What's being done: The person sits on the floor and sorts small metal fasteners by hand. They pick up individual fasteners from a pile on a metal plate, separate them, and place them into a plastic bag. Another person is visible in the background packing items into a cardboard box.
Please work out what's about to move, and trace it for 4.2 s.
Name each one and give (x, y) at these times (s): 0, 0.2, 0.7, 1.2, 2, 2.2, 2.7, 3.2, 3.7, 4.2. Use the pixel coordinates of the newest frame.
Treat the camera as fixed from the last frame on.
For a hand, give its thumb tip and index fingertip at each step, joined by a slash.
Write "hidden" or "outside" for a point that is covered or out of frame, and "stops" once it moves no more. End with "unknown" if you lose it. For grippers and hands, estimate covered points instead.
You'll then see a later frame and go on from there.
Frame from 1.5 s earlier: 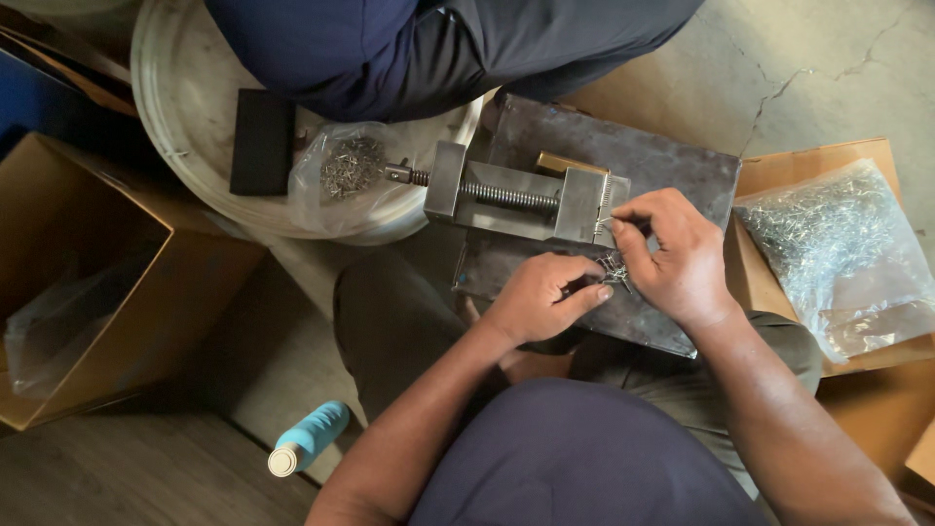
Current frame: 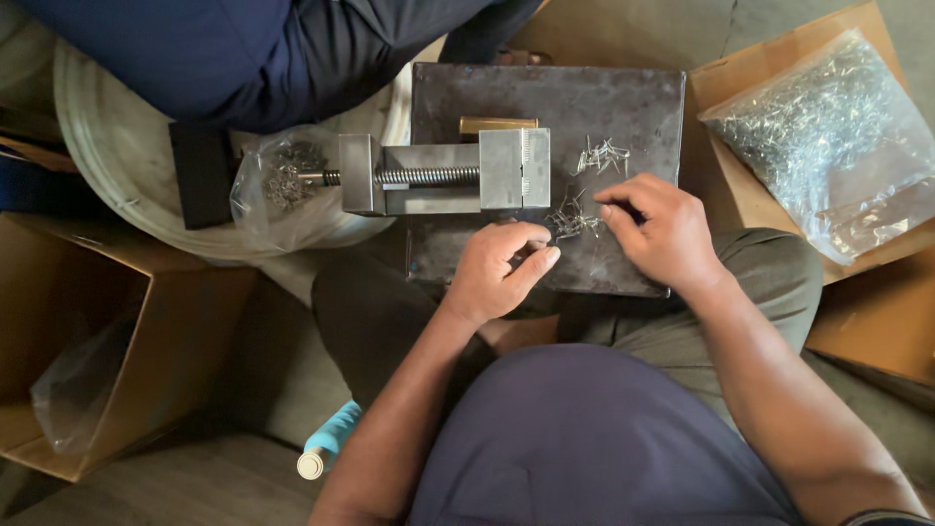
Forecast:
small metal pin: hidden hidden (587, 224) (591, 226) (558, 241) (557, 244) (530, 175) (528, 182) hidden hidden
right hand: (604, 210)/(604, 197) (594, 234)/(598, 213) (594, 226)/(602, 220) (599, 228)/(603, 228) (570, 246)/(572, 237) (571, 243)/(572, 234) (547, 173)/(548, 165) (540, 185)/(537, 174) (617, 211)/(618, 199) (603, 238)/(609, 230)

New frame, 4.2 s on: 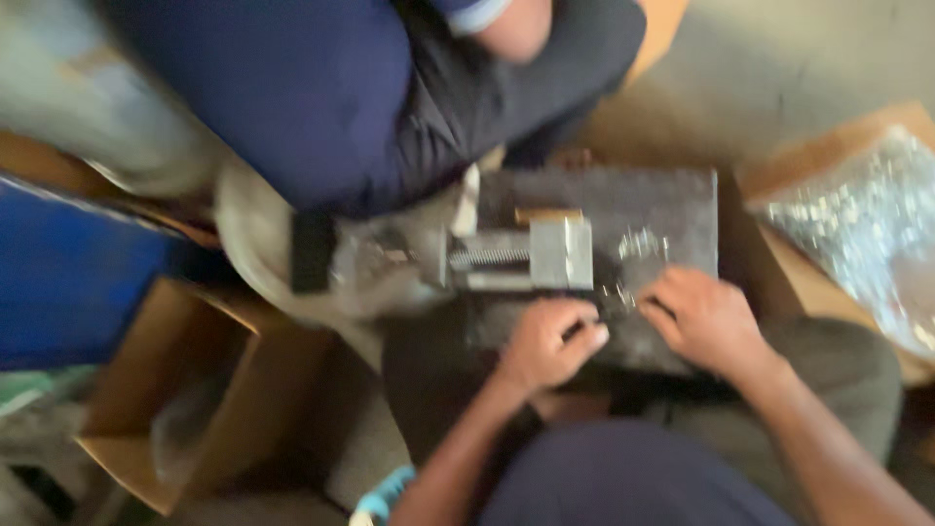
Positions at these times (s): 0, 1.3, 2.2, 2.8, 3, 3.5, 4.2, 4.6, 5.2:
small metal pin: hidden (603, 298) (611, 307) (605, 301) (607, 302) (611, 302) (608, 299) (593, 273) (560, 268)
left hand: (602, 334)/(593, 319) (600, 338)/(590, 311) (598, 325)/(583, 320) (594, 306)/(588, 306) (597, 312)/(583, 312) (597, 314)/(581, 313) (595, 315)/(584, 310) (590, 314)/(589, 304) (584, 314)/(582, 307)
right hand: (641, 309)/(647, 302) (613, 300)/(609, 300) (622, 303)/(621, 314) (630, 303)/(623, 296) (623, 312)/(621, 300) (630, 310)/(632, 304) (628, 301)/(625, 297) (605, 278)/(609, 271) (573, 271)/(571, 261)

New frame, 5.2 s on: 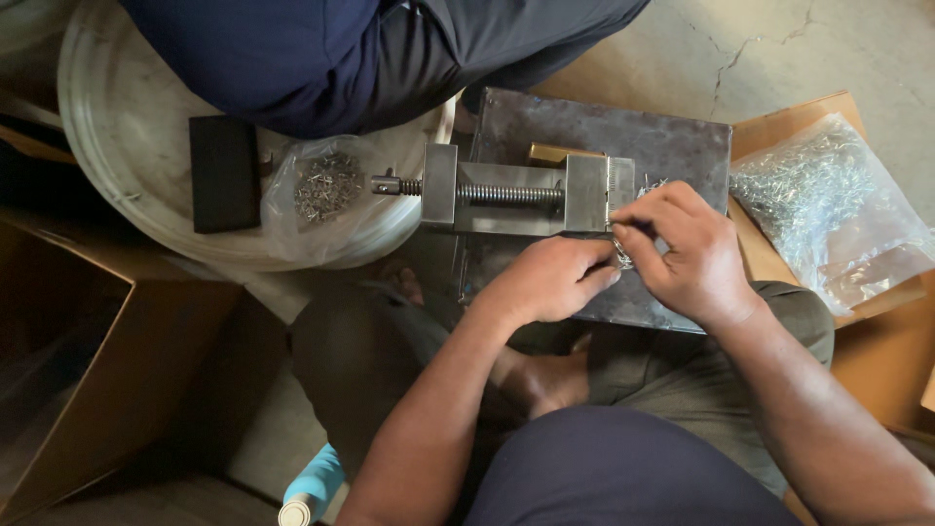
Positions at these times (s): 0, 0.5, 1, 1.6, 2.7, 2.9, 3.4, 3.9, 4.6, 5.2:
small metal pin: hidden (622, 263) (627, 265) (610, 226) hidden hidden hidden hidden hidden hidden
small metal pin: hidden hidden hidden hidden hidden (641, 240) (628, 265) (632, 254) (612, 225) hidden
left hand: (617, 276)/(607, 269) (620, 277)/(610, 286) (622, 278)/(612, 289) (623, 290)/(609, 282) (615, 280)/(613, 263) (622, 284)/(618, 263) (634, 278)/(625, 272) (628, 271)/(622, 277) (629, 285)/(619, 274) (612, 281)/(613, 263)
right hand: (626, 227)/(627, 215) (635, 273)/(634, 259) (636, 265)/(638, 255) (622, 230)/(624, 220) (643, 253)/(648, 241) (652, 246)/(657, 234) (636, 273)/(632, 261) (645, 258)/(644, 246) (622, 230)/(626, 217) (667, 250)/(668, 237)

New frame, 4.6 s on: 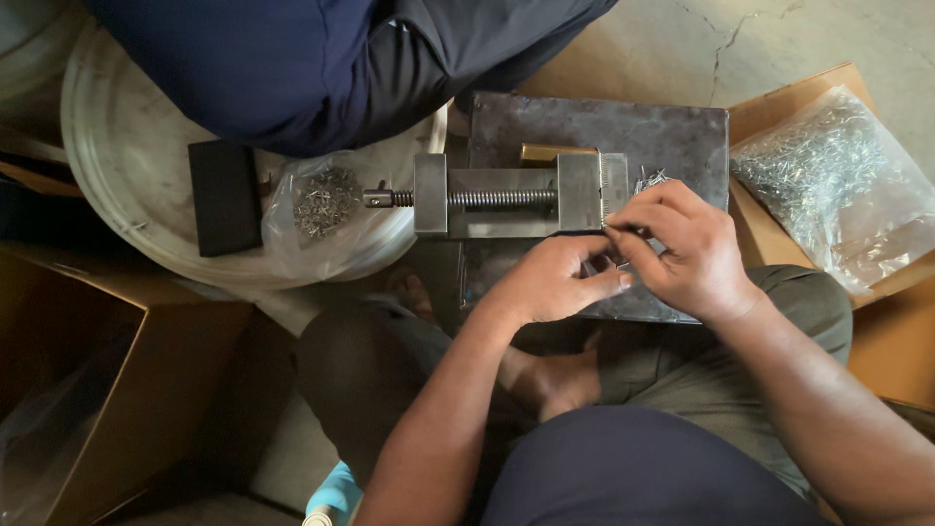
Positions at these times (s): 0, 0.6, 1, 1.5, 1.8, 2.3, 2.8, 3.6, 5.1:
small metal pin: hidden hidden (631, 262) (627, 262) (627, 263) (619, 270) (611, 229) (604, 227) (604, 227)
left hand: (627, 283)/(618, 273) (611, 281)/(611, 263) (611, 282)/(611, 263) (628, 287)/(620, 264) (627, 274)/(620, 262) (621, 282)/(604, 288) (624, 287)/(611, 275) stops
right hand: (615, 231)/(617, 217) (664, 246)/(664, 233) (641, 268)/(646, 253) (645, 262)/(640, 255) (645, 261)/(638, 262) (634, 278)/(629, 265) (628, 233)/(630, 225) (617, 228)/(622, 217) (618, 232)/(618, 220)

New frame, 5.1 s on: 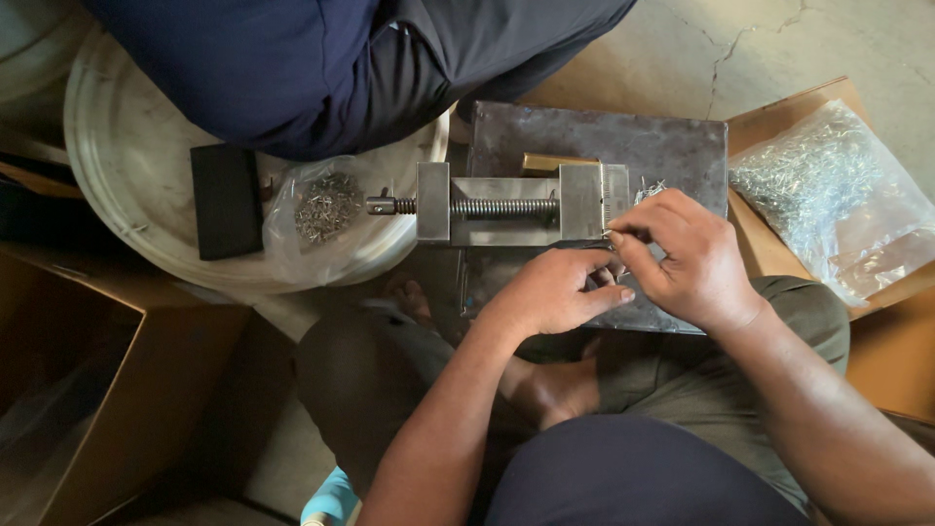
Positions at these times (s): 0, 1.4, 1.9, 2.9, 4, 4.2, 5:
small metal pin: hidden (648, 268) (641, 278) (608, 224) stops
left hand: (631, 298)/(614, 284) (642, 283)/(628, 264) (631, 293)/(623, 284) (611, 281)/(591, 262) (611, 285)/(596, 257) (611, 286)/(598, 254) (611, 287)/(595, 262)
right hand: (620, 237)/(621, 225) (663, 263)/(656, 261) (656, 281)/(651, 275) (622, 228)/(625, 218) (616, 232)/(620, 221) (613, 231)/(617, 220) (624, 225)/(627, 217)

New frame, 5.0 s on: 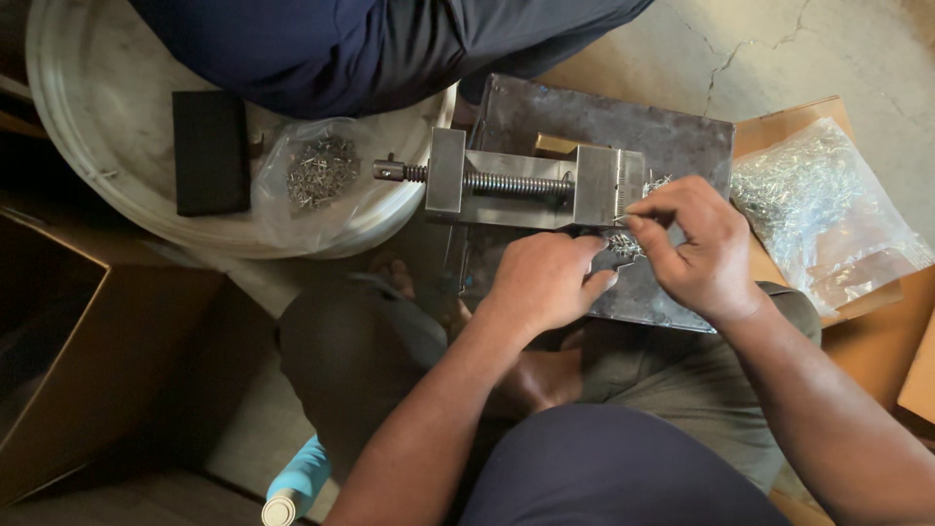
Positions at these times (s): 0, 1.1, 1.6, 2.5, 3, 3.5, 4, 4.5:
right hand: (636, 216)/(640, 209) (637, 214)/(642, 207) (634, 219)/(640, 212) (627, 221)/(632, 214) (625, 222)/(636, 208) (630, 221)/(634, 210) (629, 226)/(629, 211) (624, 260)/(623, 233)

